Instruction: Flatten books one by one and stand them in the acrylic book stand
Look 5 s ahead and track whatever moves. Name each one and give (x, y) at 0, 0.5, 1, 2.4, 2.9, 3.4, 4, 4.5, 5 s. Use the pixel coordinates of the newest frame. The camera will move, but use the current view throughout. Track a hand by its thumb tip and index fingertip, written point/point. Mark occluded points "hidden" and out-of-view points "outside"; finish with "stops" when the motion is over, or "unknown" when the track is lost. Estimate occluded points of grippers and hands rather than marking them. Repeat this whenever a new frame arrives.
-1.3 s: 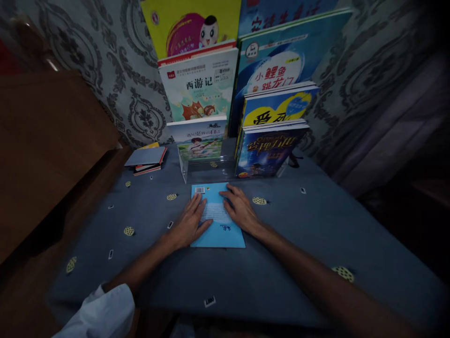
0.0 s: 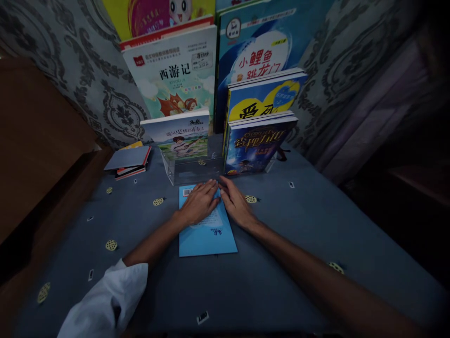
left hand: (218, 198)/(219, 186) (219, 198)/(222, 187) (220, 203)/(226, 198) (226, 258)/(235, 240) (185, 198)/(188, 189) (180, 218)/(187, 206) (172, 271)/(185, 256) (188, 272)/(203, 257) (230, 271)/(240, 257)
right hand: (221, 191)/(217, 176) (220, 188)/(218, 175) (219, 189)/(212, 180) (217, 196)/(208, 190) stops

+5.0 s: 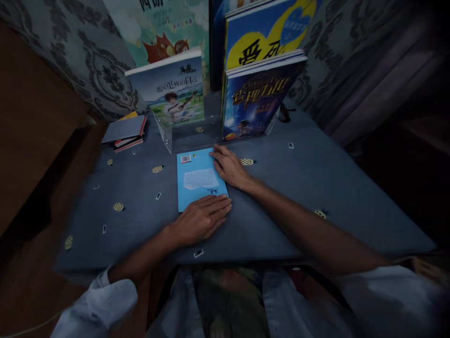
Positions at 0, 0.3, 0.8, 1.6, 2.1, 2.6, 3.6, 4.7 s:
light blue book with a girl on the cover: (201, 178) (201, 178) (201, 178) (201, 178) (201, 178) (201, 178) (201, 179) (206, 210)
left hand: (224, 219)/(234, 209) (225, 222)/(234, 208) (224, 220)/(225, 192) (205, 170)/(196, 155) (191, 169)/(190, 154) (194, 168)/(189, 156) (198, 197)/(204, 174) (204, 267)/(208, 213)
right hand: (214, 161)/(205, 155) (214, 162)/(206, 155) (214, 161)/(206, 155) (214, 161)/(206, 155) (197, 168)/(187, 159) (204, 165)/(205, 150) (208, 193)/(199, 172) (226, 257)/(208, 213)

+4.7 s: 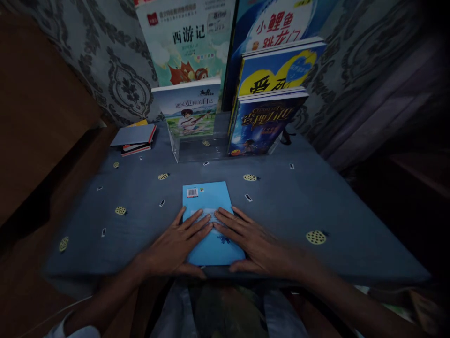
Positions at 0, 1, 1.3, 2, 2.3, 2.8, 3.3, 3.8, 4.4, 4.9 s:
light blue book with a girl on the cover: (210, 221) (216, 232) (209, 197) (210, 202) stops
left hand: (205, 281)/(213, 224) (189, 181)/(190, 171) (192, 164)/(186, 162) (191, 181)/(194, 175) (202, 185)/(203, 175) (221, 185)/(224, 173) (222, 185)/(228, 175) (226, 197)/(235, 190) (233, 244)/(247, 232) (191, 188)/(194, 175)
right hand: (228, 272)/(214, 223) (241, 182)/(237, 193) (215, 163)/(219, 168) (225, 171)/(219, 171) (226, 169)/(220, 168) (229, 165)/(223, 163) (229, 164)/(223, 162) (227, 165)/(221, 165) (227, 166)/(221, 166) (219, 174)/(214, 173)

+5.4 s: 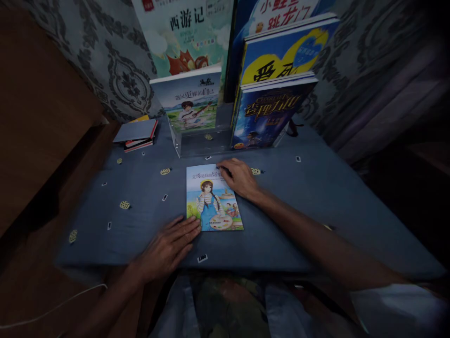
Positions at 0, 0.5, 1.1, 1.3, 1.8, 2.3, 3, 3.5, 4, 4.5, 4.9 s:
light blue book with a girl on the cover: (212, 195) (212, 195) (212, 195) (212, 195) (211, 196) (212, 198) (208, 181) (196, 158) (186, 93) (194, 93) (191, 98)
left hand: (189, 244)/(205, 228) (190, 245)/(204, 230) (190, 244)/(204, 230) (194, 235)/(203, 221) (195, 186)/(194, 174) (192, 176)/(192, 170) (178, 165)/(182, 152) (171, 153)/(175, 143) (156, 89)/(157, 85) (164, 97)/(167, 92) (168, 106)/(171, 103)
right hand: (221, 169)/(215, 167) (203, 206)/(192, 190) (222, 236)/(209, 209) (224, 223)/(214, 199) (219, 188)/(216, 171) (220, 194)/(218, 175) (234, 165)/(231, 157) (229, 148)/(228, 147) (216, 82)/(215, 82) (218, 89)/(217, 86) (217, 90)/(213, 83)

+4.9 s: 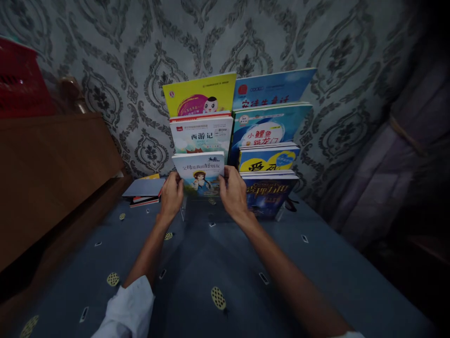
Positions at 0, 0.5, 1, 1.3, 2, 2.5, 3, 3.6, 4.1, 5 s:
left hand: (181, 180)/(184, 177) (180, 179)/(182, 176) (180, 177)/(182, 178) (179, 172)/(182, 177) (178, 173)/(181, 175) (179, 173)/(182, 172) (174, 172)/(178, 166) (155, 193)/(152, 188) (159, 195)/(159, 194) unknown
right hand: (221, 176)/(218, 170) (220, 184)/(216, 180) (222, 181)/(215, 179) (222, 179)/(216, 176) (222, 180)/(215, 174) (221, 180)/(215, 176) (220, 178)/(215, 169) (174, 217)/(168, 216) (167, 250)/(169, 254) (168, 250)/(170, 254)

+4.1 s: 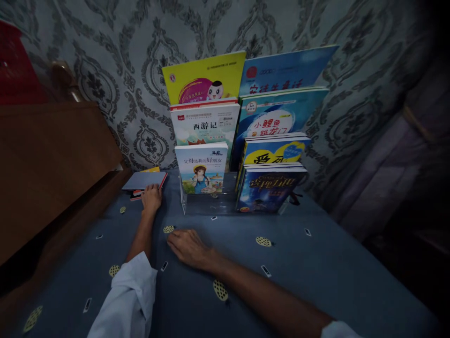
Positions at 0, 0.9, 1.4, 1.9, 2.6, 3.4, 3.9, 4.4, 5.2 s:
thin plain gray booklet: (144, 180) (145, 181) (145, 181) (145, 214) (149, 221) (196, 260) (203, 257) stops
right hand: (169, 243)/(171, 247) (170, 242)/(172, 246) (170, 243)/(171, 247) (169, 241)/(170, 245) (183, 257)/(184, 261) (211, 241)/(205, 242) (219, 244)/(213, 238) (221, 243)/(211, 237) (229, 233)/(222, 218)

